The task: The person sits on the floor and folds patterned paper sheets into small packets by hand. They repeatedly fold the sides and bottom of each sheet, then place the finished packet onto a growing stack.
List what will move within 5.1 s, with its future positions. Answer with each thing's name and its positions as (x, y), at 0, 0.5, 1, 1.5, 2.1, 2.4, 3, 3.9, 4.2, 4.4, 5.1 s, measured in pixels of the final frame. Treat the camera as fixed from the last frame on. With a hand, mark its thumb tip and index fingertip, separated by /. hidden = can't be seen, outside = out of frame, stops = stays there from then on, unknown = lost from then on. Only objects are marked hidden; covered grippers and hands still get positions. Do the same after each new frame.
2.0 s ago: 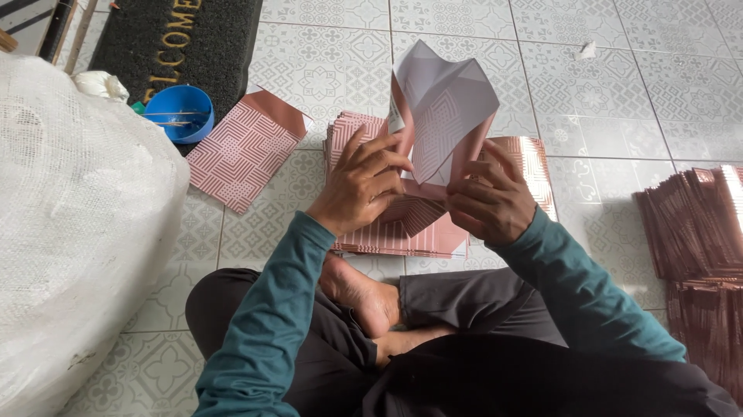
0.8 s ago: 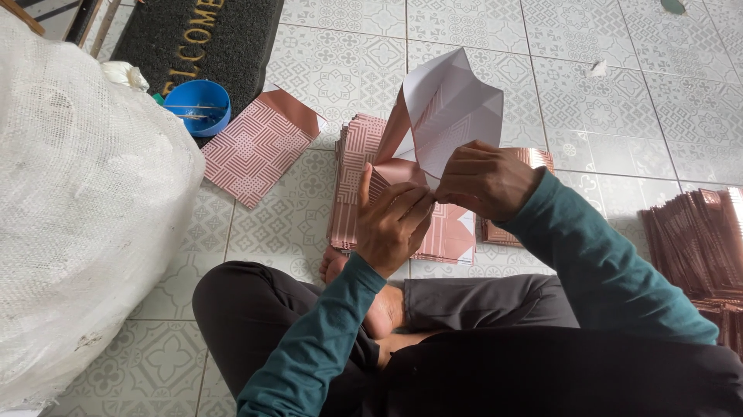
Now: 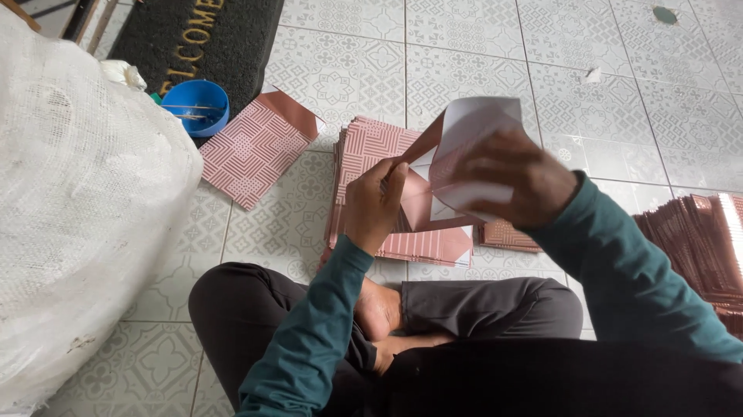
pink patterned paper bag: (455, 171) (459, 198) (458, 200) (456, 201) (458, 175) (469, 167) (473, 176) (476, 182) (478, 179) (481, 177) (478, 171)
left hand: (401, 166)/(409, 161) (414, 182)/(424, 180) (408, 184)/(417, 181) (405, 182)/(416, 177) (392, 151)/(393, 126) (460, 216)/(446, 168) (445, 198)/(458, 190) (447, 224)/(469, 184) (454, 224)/(463, 203) (456, 223)/(455, 214) (459, 215)/(453, 215)
right hand: (447, 208)/(449, 190) (435, 159)/(439, 147) (429, 158)/(440, 155) (408, 173)/(415, 167) (464, 129)/(464, 125) (506, 109)/(505, 114) (486, 218)/(474, 217) (474, 239)/(485, 185) (475, 232)/(475, 200) (477, 230)/(473, 212) (468, 223)/(470, 217)

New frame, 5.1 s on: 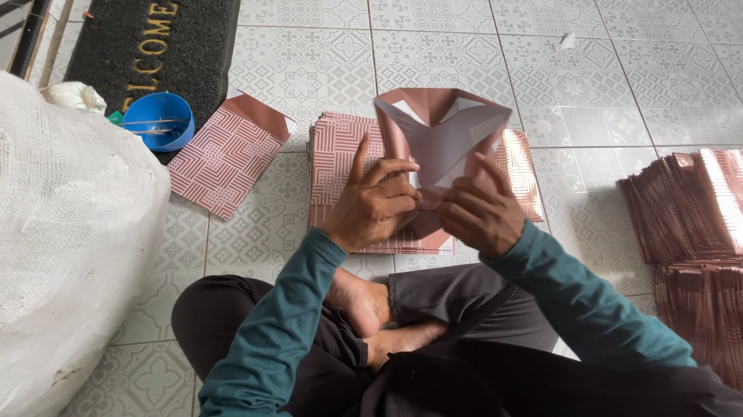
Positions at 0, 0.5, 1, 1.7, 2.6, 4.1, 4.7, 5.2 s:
pink patterned paper bag: (439, 160) (434, 152) (432, 146) (428, 150) (462, 202) (394, 177) (385, 182) (386, 184)
left hand: (424, 207)/(418, 207) (421, 205)/(419, 208) (449, 218)/(442, 200) (404, 199)/(378, 163) (404, 180)/(413, 171) (356, 214)/(365, 209) (345, 219)/(353, 212) (346, 215)/(354, 218)
right hand: (435, 213)/(437, 206) (432, 226)/(431, 209) (447, 206)/(448, 200) (469, 197)/(472, 198) (426, 153)/(435, 150) (432, 211)/(435, 188) (424, 208)/(418, 198) (427, 213)/(423, 208)

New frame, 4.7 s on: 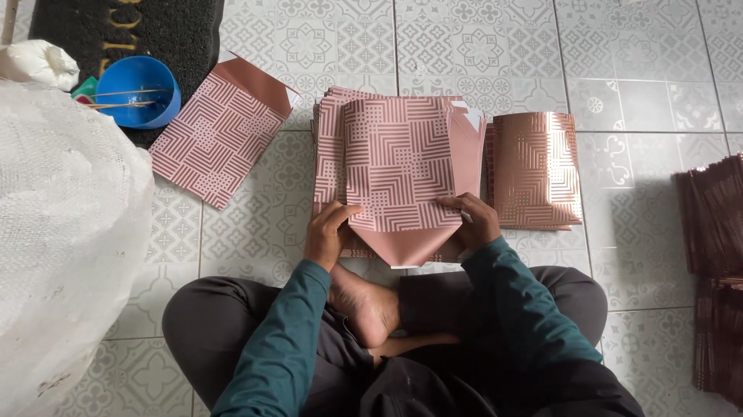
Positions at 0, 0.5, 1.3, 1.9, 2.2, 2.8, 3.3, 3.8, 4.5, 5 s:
left hand: (352, 216)/(361, 210) (354, 212)/(363, 216) (357, 215)/(367, 213) (364, 197)/(356, 203) (366, 191)/(352, 212) (362, 187)/(354, 202) (383, 201)/(375, 171) (386, 202)/(384, 173) (392, 219)/(381, 187) (391, 225)/(389, 191)
right hand: (444, 209)/(438, 198) (446, 213)/(443, 207) (445, 214)/(447, 199) (450, 195)/(456, 206) (454, 189)/(455, 207) (462, 183)/(458, 199) (451, 178)/(455, 195) (417, 237)/(434, 201) (436, 232)/(438, 207) (414, 229)/(408, 206)

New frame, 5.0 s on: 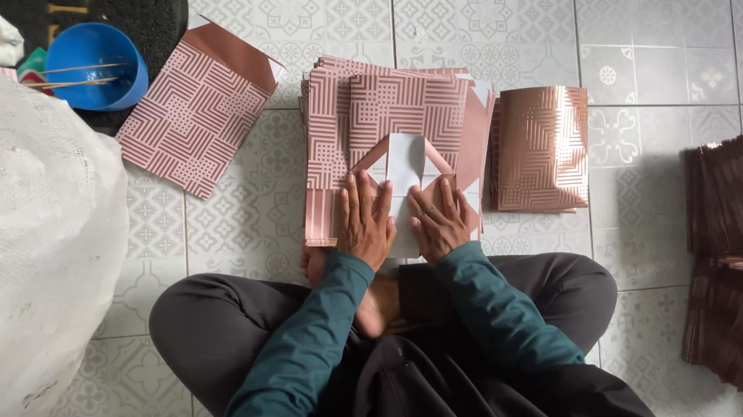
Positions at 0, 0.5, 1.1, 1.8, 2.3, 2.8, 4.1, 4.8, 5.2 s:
left hand: (391, 217)/(389, 182) (390, 216)/(385, 186) (368, 174)/(373, 162) (383, 219)/(380, 197) (381, 217)/(381, 189) (384, 214)/(387, 185) (387, 193)/(374, 190) (387, 200)/(401, 186) (389, 201)/(403, 187)
right hand: (415, 220)/(408, 196) (420, 225)/(406, 204) (447, 173)/(441, 163) (382, 206)/(380, 190) (412, 195)/(421, 190) (438, 198)/(437, 182) (432, 207)/(440, 205) (367, 237)/(368, 231) (391, 238)/(382, 229)

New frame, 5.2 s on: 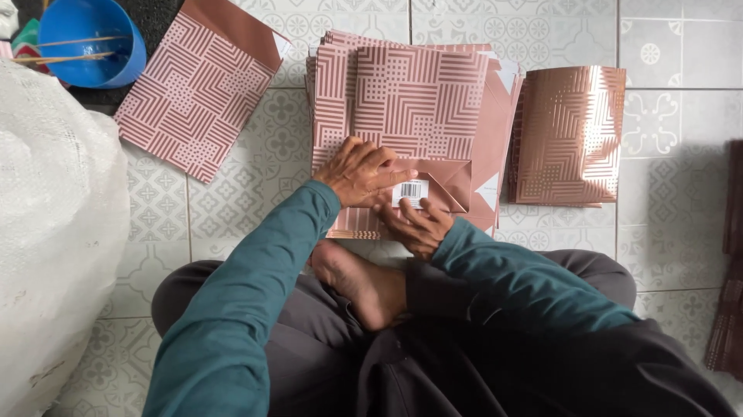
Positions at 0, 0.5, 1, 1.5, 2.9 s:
left hand: (396, 189)/(412, 174) (392, 185)/(411, 173) (398, 180)/(429, 170) (402, 179)/(429, 171) (423, 202)/(433, 168)
right hand: (397, 228)/(387, 218) (453, 229)/(452, 219) (442, 200)/(440, 178) (458, 218)/(454, 203) (454, 188)/(470, 152)

